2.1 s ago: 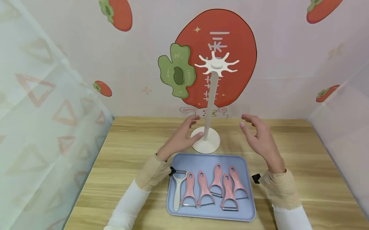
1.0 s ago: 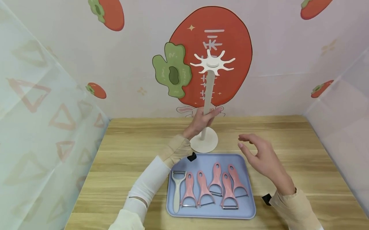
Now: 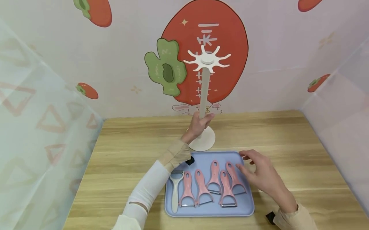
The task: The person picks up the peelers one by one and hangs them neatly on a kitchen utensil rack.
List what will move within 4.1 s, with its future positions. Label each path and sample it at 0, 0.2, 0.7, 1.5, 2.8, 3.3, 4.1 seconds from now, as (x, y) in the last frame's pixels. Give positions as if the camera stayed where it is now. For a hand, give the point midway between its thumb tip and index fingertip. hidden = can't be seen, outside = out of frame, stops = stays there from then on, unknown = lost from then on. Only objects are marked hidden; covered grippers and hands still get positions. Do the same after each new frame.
pink peeler: (235, 178) (235, 178) (235, 178) (234, 175) (239, 156) (239, 139) (237, 120)
left hand: (207, 121) (207, 121) (207, 121) (210, 118) (211, 115) (212, 113) (211, 119)
right hand: (237, 161) (236, 165) (234, 173) (231, 176) (236, 157) (237, 141) (236, 123)

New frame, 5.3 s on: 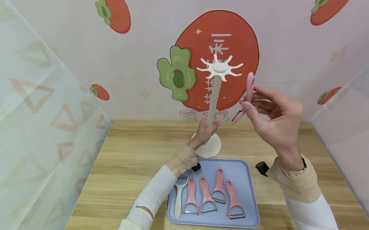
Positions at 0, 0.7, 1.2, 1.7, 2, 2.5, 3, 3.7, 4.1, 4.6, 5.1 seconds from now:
pink peeler: (248, 96) (241, 89) (237, 91) (232, 90) stops
right hand: (248, 97) (239, 89) (235, 89) (230, 89) (227, 89) (226, 91) (225, 92) (225, 93) (228, 93) (235, 100) (235, 114)

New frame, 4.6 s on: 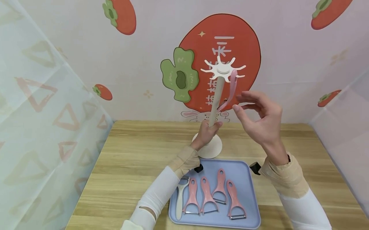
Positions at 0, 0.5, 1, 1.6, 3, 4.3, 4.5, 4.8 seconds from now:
right hand: (237, 101) (237, 114) (240, 130) (243, 143) (230, 187) (229, 196) stops

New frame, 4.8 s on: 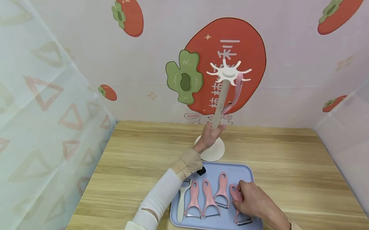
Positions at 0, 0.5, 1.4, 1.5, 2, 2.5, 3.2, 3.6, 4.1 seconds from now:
pink peeler: (238, 203) (241, 195) (253, 166) (253, 160) (256, 145) (258, 134) (260, 116) (262, 108) (264, 95)
right hand: (233, 201) (236, 190) (248, 160) (249, 155) (253, 142) (255, 132) (256, 112) (259, 103) (262, 90)

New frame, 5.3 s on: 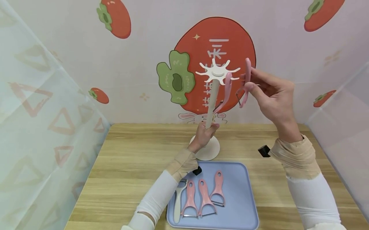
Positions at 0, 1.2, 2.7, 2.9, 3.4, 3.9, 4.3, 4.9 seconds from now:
pink peeler: (247, 82) (238, 87) (233, 89) stops
right hand: (247, 77) (236, 82) (231, 88) (231, 88) (234, 89) (235, 98) (232, 114) (216, 160)

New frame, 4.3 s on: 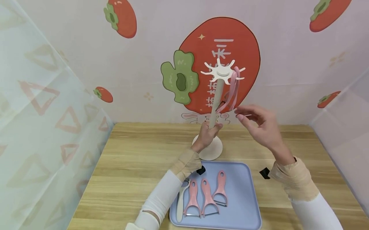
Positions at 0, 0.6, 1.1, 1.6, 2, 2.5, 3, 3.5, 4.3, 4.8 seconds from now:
pink peeler: (221, 188) (221, 188) (221, 188) (221, 188) (221, 188) (225, 189) (226, 190) (227, 189) (232, 167) (236, 154)
right hand: (235, 114) (219, 160) (214, 172) (215, 179) (214, 182) (216, 182) (220, 187) (222, 185) (226, 162) (231, 150)

